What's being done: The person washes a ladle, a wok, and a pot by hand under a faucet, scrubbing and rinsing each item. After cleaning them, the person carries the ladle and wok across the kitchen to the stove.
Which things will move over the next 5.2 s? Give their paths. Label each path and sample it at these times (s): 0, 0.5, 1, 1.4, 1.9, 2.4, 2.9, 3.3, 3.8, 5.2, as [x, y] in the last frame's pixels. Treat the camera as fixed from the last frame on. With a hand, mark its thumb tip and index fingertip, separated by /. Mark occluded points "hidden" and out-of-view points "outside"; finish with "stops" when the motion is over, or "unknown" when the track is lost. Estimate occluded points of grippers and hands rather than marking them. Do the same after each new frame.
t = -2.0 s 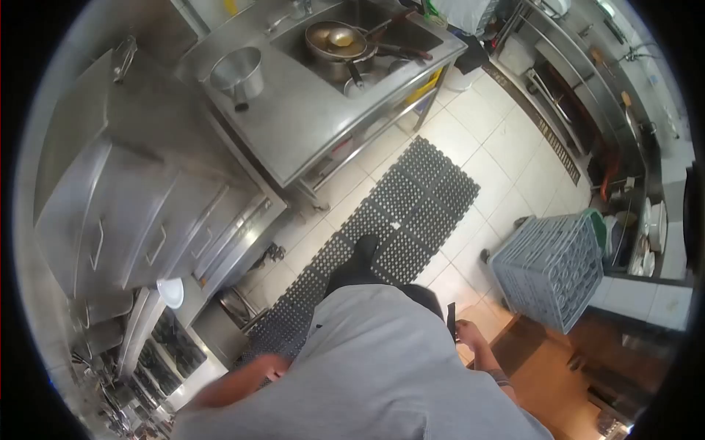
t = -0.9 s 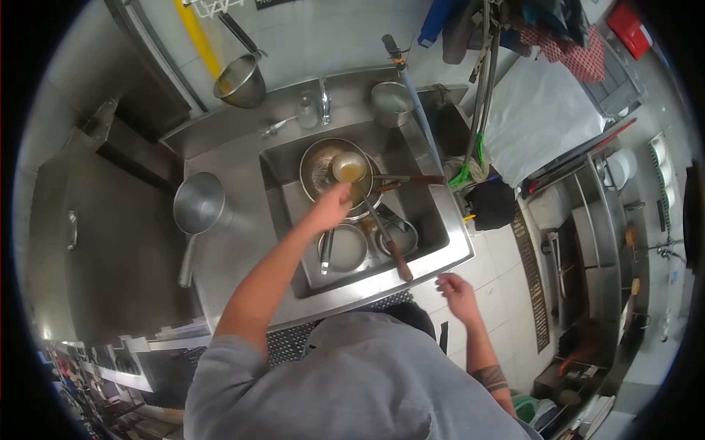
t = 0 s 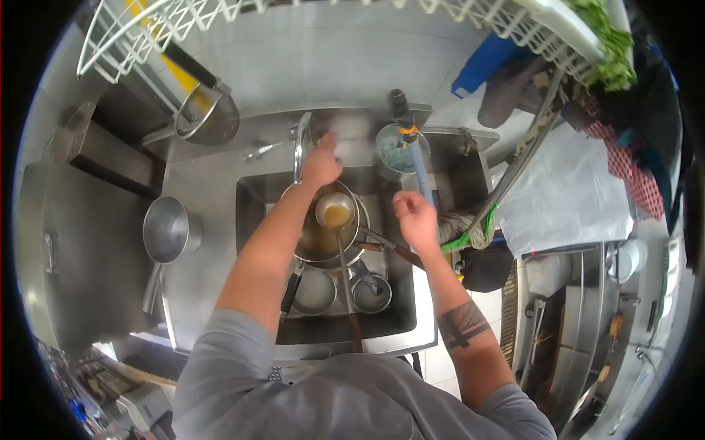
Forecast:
steel ladle with wooden handle: [345, 269] [345, 269] [345, 269] [344, 260] [310, 272] [292, 265] [293, 265] [301, 295] [301, 270] [298, 271]
blue-green sponge: [398, 155] [398, 155] [398, 155] [395, 142] [365, 163] [359, 266] [348, 287] [324, 222] [325, 203] [323, 231]
left hand: [336, 159]/[332, 131] [292, 176]/[307, 167] [306, 176]/[310, 177] [344, 240]/[343, 239] [318, 221]/[324, 228] [302, 259]/[291, 241] [299, 258]/[294, 244] [328, 266]/[330, 261] [320, 265]/[321, 247] [307, 261]/[306, 260]
right hand: [396, 196]/[398, 192] [288, 179]/[284, 183] [306, 190]/[309, 186] [393, 147]/[399, 141] [361, 171]/[371, 156] [353, 273]/[361, 258] [344, 289]/[342, 269] [321, 232]/[321, 212] [324, 209]/[338, 192] [322, 228]/[320, 237]

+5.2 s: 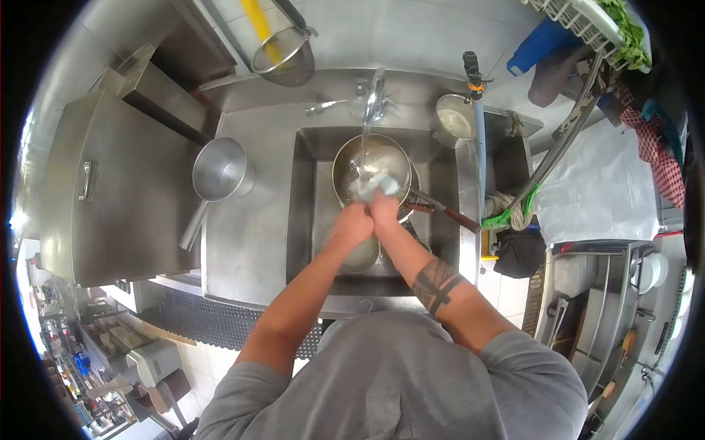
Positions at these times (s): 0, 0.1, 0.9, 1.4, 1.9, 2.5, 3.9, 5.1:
steel ladle with wooden handle: [357, 214] [350, 230] [356, 219] [370, 215] [373, 206] [349, 206] [285, 221] [252, 145]
blue-green sponge: [379, 185] [380, 182] [450, 107] [451, 118] stops
left hand: [365, 208]/[362, 208] [364, 208]/[363, 211] [352, 171]/[359, 192] [353, 158]/[364, 167] [358, 136]/[365, 136] [365, 165]/[362, 171] [326, 187]/[323, 190] [304, 118]/[304, 115]
right hand: [380, 180]/[376, 190] [376, 180]/[372, 187] [442, 100]/[447, 105] [352, 123]/[349, 129] [351, 143]/[348, 150] [355, 130]/[355, 136] [373, 130]/[368, 127] [345, 127]/[341, 134]

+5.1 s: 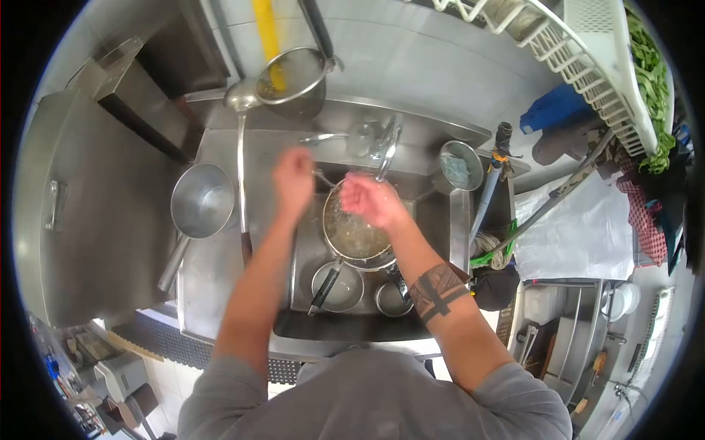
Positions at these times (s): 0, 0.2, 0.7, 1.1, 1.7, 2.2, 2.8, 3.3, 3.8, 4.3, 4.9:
wok with black handle: [359, 220] [359, 220] [361, 220] [345, 225] [349, 253] [367, 255] [375, 256] [388, 263] [384, 268] [340, 247] [349, 239]
blue-green sponge: [455, 168] [455, 168] [451, 161] [428, 183] [347, 272] [355, 274] [368, 245] [364, 238] [374, 238] [379, 264] [456, 171]
left hand: [305, 157]/[305, 153] [368, 184]/[375, 184] [349, 282]/[340, 287] [351, 292]/[340, 300] [346, 329]/[335, 335] [358, 329]/[351, 330] [362, 328]/[355, 329] [371, 330]/[363, 332] [362, 335]/[354, 337] [316, 327]/[306, 320] [344, 313]/[339, 314]
right hand: [353, 176]/[347, 183] [368, 191]/[364, 193] [447, 163]/[452, 155] [428, 191]/[437, 177] [360, 272]/[357, 270] [371, 279]/[363, 275] [381, 258]/[375, 250] [381, 248]/[380, 240] [383, 256]/[378, 246] [400, 257]/[397, 248] [370, 177]/[361, 181]

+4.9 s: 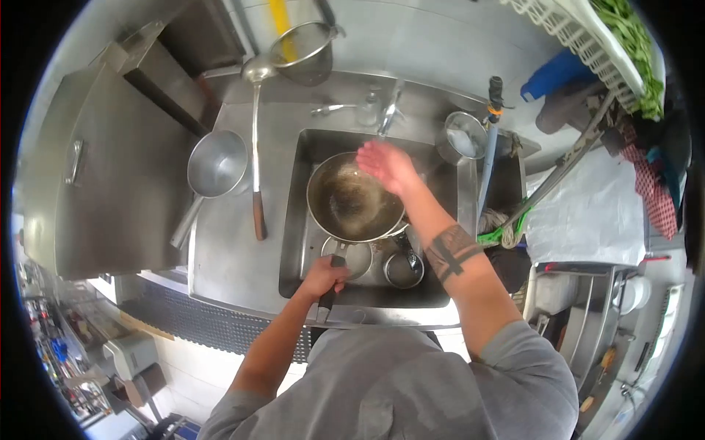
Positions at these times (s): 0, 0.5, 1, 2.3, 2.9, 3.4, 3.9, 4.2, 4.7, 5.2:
wok with black handle: [355, 197] [378, 194] [384, 204] [392, 271] [222, 285] stops
large steel serving spoon: [412, 221] [412, 221] [412, 221] [412, 221] [412, 221] [412, 221] [401, 231] [401, 233] [374, 214] [372, 167]
steel ladle with wooden handle: [430, 225] [430, 225] [430, 225] [430, 225] [430, 225] [428, 218] [419, 228] [413, 235] [404, 245] [404, 245]
left hand: [348, 270]/[343, 271] [354, 280]/[347, 277] [354, 280]/[348, 277] [347, 343]/[337, 353] [229, 376]/[219, 377] [217, 353]/[214, 350] [326, 311]/[322, 301] [323, 250]/[319, 243] [392, 210]/[398, 213] [368, 156]/[371, 156]
right hand: [375, 137]/[367, 142] [355, 159]/[353, 157] [350, 189]/[350, 189] [409, 309]/[408, 308] [389, 307]/[391, 304] [423, 236]/[422, 229] [411, 239]/[411, 233] [411, 238]/[413, 234] [414, 230]/[412, 223] [450, 130]/[461, 126]

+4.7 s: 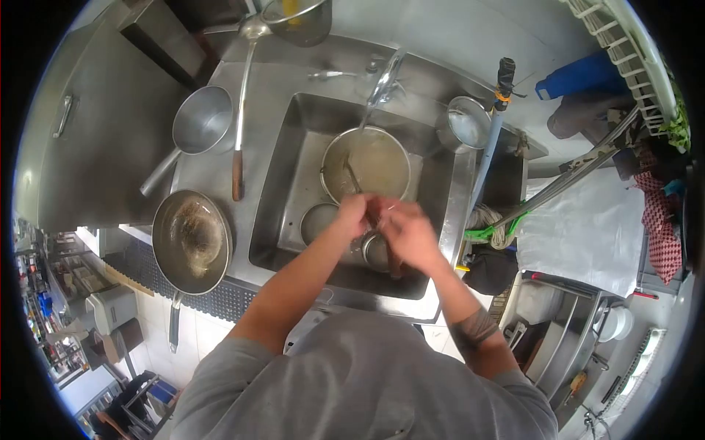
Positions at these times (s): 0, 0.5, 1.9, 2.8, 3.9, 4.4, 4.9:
blue-green sponge: [464, 125] [462, 115] [395, 155] [394, 149] [465, 107] [462, 124] [462, 124]
large steel serving spoon: [357, 189] [363, 138] [385, 167] [353, 185] [344, 148] [350, 128] [353, 145]
left hand: [375, 188]/[381, 192] [359, 128]/[363, 128] [374, 212]/[374, 214] [314, 211]/[319, 194] [350, 136]/[354, 141] [346, 121]/[355, 118] [350, 125]/[356, 125]
right hand: [393, 214]/[392, 206] [454, 114]/[466, 112] [389, 148]/[396, 155] [391, 149]/[401, 143] [454, 101]/[480, 99] [349, 115]/[345, 113] [342, 110]/[343, 116]

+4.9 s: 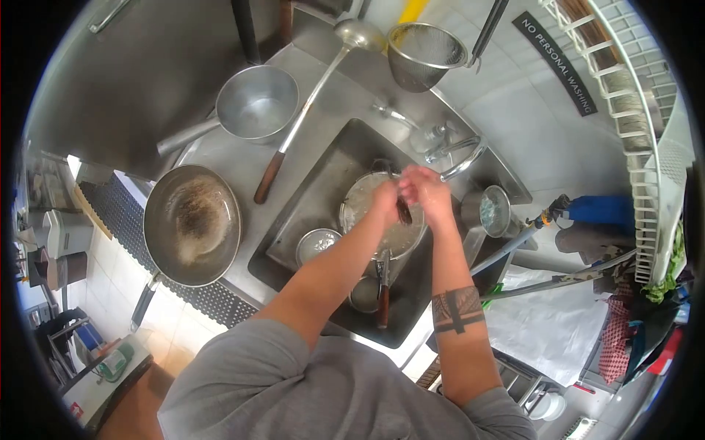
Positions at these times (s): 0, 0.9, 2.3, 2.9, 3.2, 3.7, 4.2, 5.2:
large steel serving spoon: [397, 198] [370, 207] [200, 239] [192, 253] stops
steel ladle with wooden handle: [384, 275] [384, 275] [415, 289] [415, 267] [403, 255] [395, 265] [396, 272] [408, 279]
left hand: [399, 178]/[405, 180] [342, 239]/[343, 226] [202, 253]/[200, 237] [427, 234]/[434, 236] [406, 200]/[413, 201] [405, 204]/[405, 208] [397, 192]/[401, 213] [402, 197]/[407, 198]
right hand: [410, 168]/[405, 172] [402, 177]/[397, 175] [410, 306]/[412, 303] [409, 316]/[430, 289] [407, 318]/[420, 291] [397, 328]/[406, 311] [397, 333]/[407, 317] [400, 337]/[409, 326]

